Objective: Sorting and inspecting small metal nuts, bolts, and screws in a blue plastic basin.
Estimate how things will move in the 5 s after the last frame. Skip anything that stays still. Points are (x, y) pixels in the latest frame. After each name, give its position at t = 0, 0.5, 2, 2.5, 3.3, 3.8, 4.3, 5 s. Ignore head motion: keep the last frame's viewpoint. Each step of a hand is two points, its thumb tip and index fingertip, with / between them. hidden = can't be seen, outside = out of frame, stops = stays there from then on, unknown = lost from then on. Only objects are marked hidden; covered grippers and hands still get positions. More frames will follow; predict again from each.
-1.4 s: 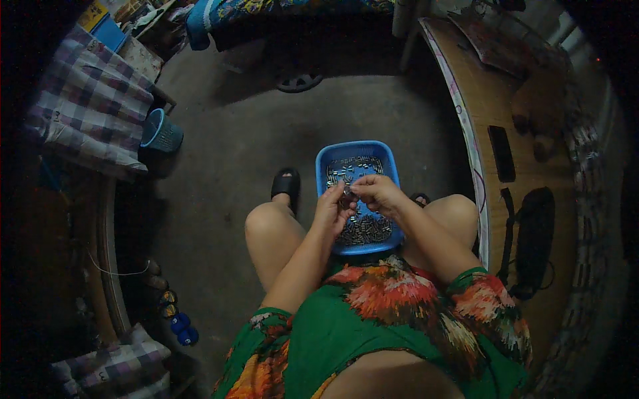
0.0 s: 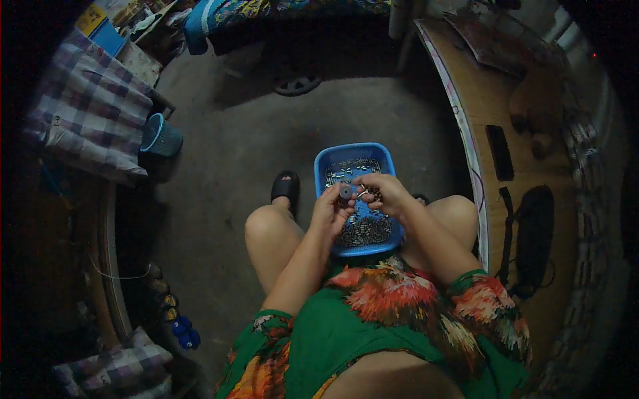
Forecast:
right hand: (364, 179)/(359, 181) (361, 183)/(352, 183) (354, 189)/(353, 189) (353, 194)/(354, 195) (353, 192)/(355, 192) (353, 193)/(357, 192) (363, 181)/(359, 183) (362, 186)/(355, 182)

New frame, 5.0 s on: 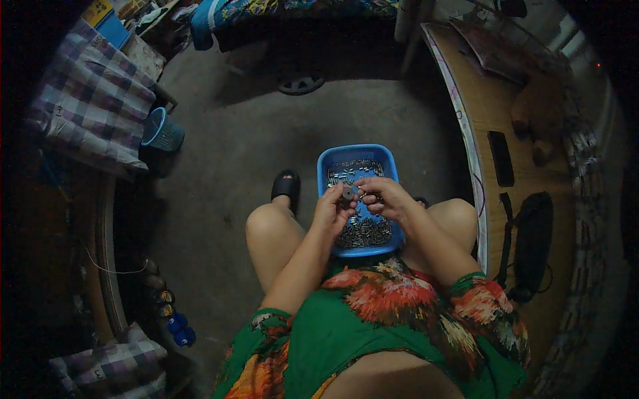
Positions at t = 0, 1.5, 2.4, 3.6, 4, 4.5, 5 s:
right hand: (364, 187)/(357, 183) (363, 186)/(360, 188) (364, 188)/(359, 186) (356, 191)/(355, 193) (355, 193)/(355, 191) (355, 197)/(357, 196) (364, 186)/(360, 185)

